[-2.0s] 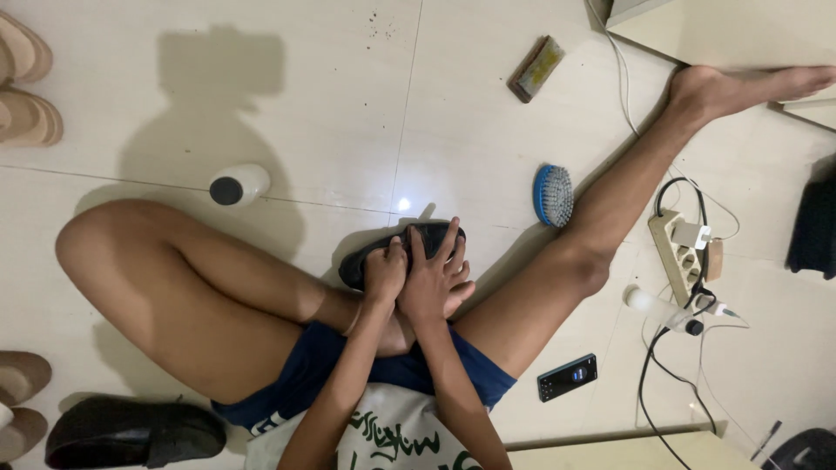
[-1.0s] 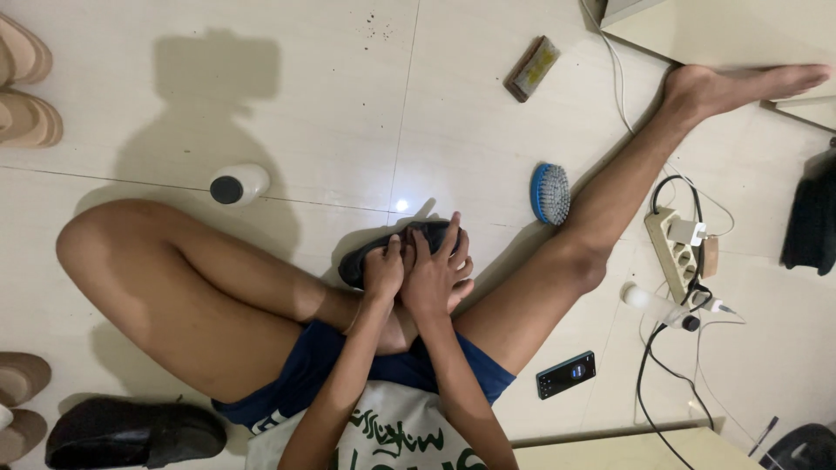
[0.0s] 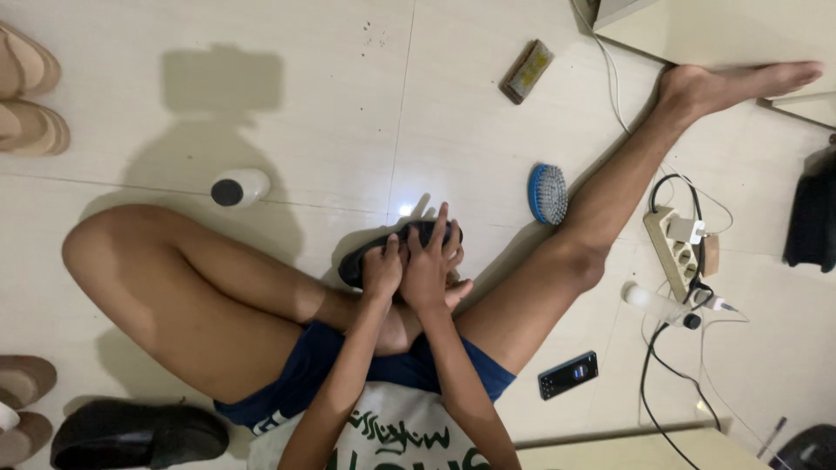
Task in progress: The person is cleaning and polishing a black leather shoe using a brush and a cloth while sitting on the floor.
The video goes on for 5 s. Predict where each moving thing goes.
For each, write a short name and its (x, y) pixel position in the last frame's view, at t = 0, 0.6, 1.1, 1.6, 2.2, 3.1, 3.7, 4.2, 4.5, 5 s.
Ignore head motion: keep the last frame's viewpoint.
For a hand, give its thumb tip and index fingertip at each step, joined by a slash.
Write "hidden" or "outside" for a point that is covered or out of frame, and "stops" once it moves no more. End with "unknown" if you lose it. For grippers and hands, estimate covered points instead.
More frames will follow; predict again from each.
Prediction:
black leather loafer: (398, 243) (399, 246) (380, 232) (381, 239) (388, 237) (390, 237) (390, 233) (395, 235) (387, 225) (386, 217)
brown cloth: hidden (415, 273) (414, 284) (403, 285) (400, 285) (397, 284) (398, 285) (396, 282) (417, 277) (412, 272)
left hand: (394, 240)/(406, 259) (389, 235)/(402, 247) (385, 232)/(377, 225) (396, 256)/(389, 238) (387, 246)/(384, 255) (387, 247)/(389, 256) (389, 245)/(395, 248) (397, 246)/(402, 250) (396, 236)/(397, 230) (369, 202)/(369, 213)
right hand: (403, 238)/(418, 209) (432, 271)/(419, 265) (440, 270)/(450, 247) (419, 269)/(409, 248) (408, 285)/(403, 266) (402, 279)/(403, 266) (405, 269)/(407, 257) (407, 266)/(420, 267) (426, 266)/(441, 260) (412, 282)/(420, 266)

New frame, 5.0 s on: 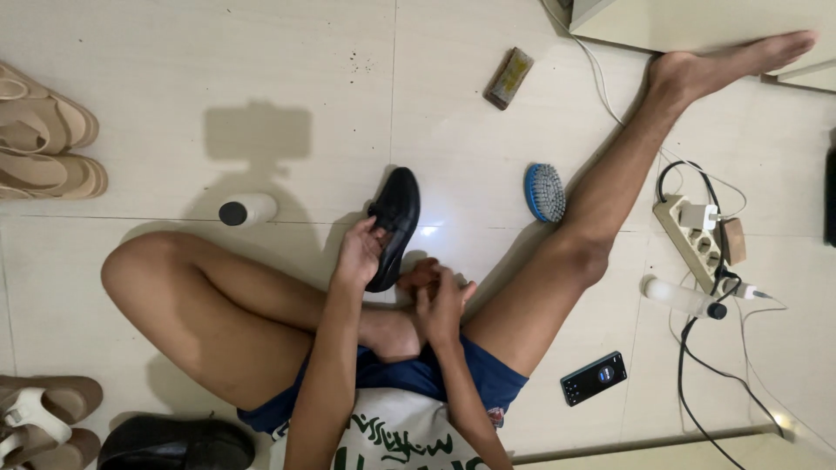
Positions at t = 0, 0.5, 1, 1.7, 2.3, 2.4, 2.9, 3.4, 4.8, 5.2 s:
black leather loafer: (393, 226) (392, 224) (382, 206) (387, 257) (363, 266) (369, 273) (418, 304) (379, 312) (381, 398) (352, 393)
brown cloth: (421, 277) (453, 273) (453, 272) (455, 275) (441, 304) (441, 313) (478, 308) (430, 358) (447, 389) (408, 382)
left hand: (376, 213)/(377, 224) (369, 212)/(373, 218) (391, 220)/(388, 211) (351, 249)/(366, 265) (332, 254)/(344, 244) (353, 261)/(353, 244) (399, 322)/(419, 304) (344, 352)/(400, 293) outside/(411, 343) outside/(344, 356)
right hand: (421, 287)/(427, 270) (460, 256)/(469, 244) (444, 266)/(457, 253) (458, 287)/(460, 267) (489, 291)/(444, 275) (501, 295)/(461, 314) (476, 339)/(497, 293) (417, 379)/(479, 399) (413, 403)/(430, 377) (392, 394)/(399, 365)

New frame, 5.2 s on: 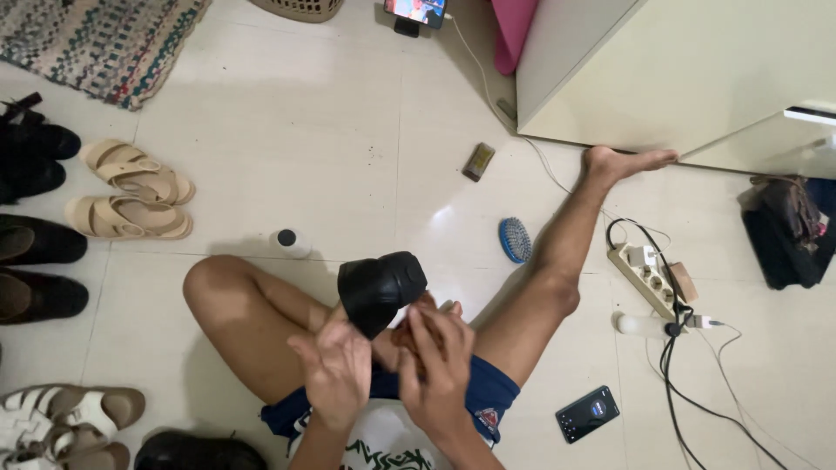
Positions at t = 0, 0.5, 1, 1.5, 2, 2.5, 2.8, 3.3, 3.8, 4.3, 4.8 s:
black leather loafer: (380, 291) (373, 290) (381, 294) (386, 299) (394, 316) (414, 307) (394, 303) (393, 311) (392, 310) (398, 301) (408, 300)
brown cloth: (415, 333) (405, 333) (405, 340) (410, 343) (377, 388) (402, 346) (420, 316) (433, 304) (408, 327) (371, 345) (357, 347)
left hand: (287, 346)/(375, 282) (326, 314)/(353, 273) (344, 301)/(370, 285) (346, 297)/(372, 285) (328, 337)/(330, 329) (371, 336)/(401, 338) (337, 318)/(388, 319) (367, 334)/(372, 341) (327, 326)/(366, 341) (298, 337)/(375, 337) (286, 351)/(373, 342)
right hand: (404, 351)/(408, 311) (385, 350)/(389, 315) (396, 352)/(401, 319) (398, 350)/(396, 328) (432, 315)/(411, 311) (441, 310)/(435, 283) (431, 334)/(429, 307) (421, 326)/(424, 298) (399, 350)/(396, 336) (366, 377)/(366, 353) (361, 376)/(357, 354)

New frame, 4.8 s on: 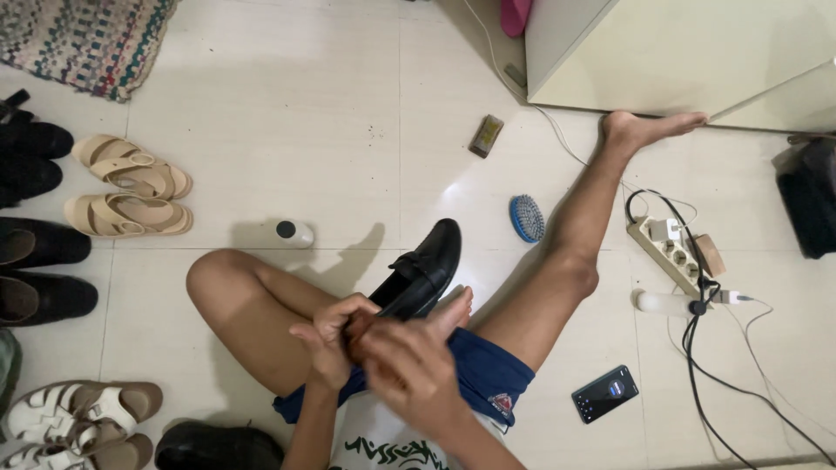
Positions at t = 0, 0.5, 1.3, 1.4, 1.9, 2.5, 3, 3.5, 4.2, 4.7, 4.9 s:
black leather loafer: (411, 283) (406, 287) (399, 315) (401, 312) (372, 291) (409, 308) (428, 308) (386, 297) (395, 308) (390, 323) (399, 308)
brown cloth: (359, 333) (352, 350) (451, 272) (439, 289) (463, 337) (413, 267) (426, 270) (427, 289) (493, 279) (470, 276) (502, 268)
left hand: (286, 339)/(378, 327) (275, 329)/(369, 320) (364, 375)/(383, 341) (370, 374)/(382, 343) (337, 351)/(334, 339) (381, 395)/(360, 377) (352, 314)/(429, 310) (345, 299)/(407, 277) (357, 306)/(420, 284) (371, 314)/(425, 289) (354, 303)/(411, 284)
right hand: (365, 362)/(359, 340) (345, 375)/(340, 356) (460, 285)/(458, 259) (451, 312)/(441, 285) (460, 353)/(455, 335) (480, 305)/(443, 288) (465, 326)/(447, 296) (434, 324)/(425, 300) (505, 283)/(535, 262) (454, 291)/(472, 285) (523, 268)/(550, 253)

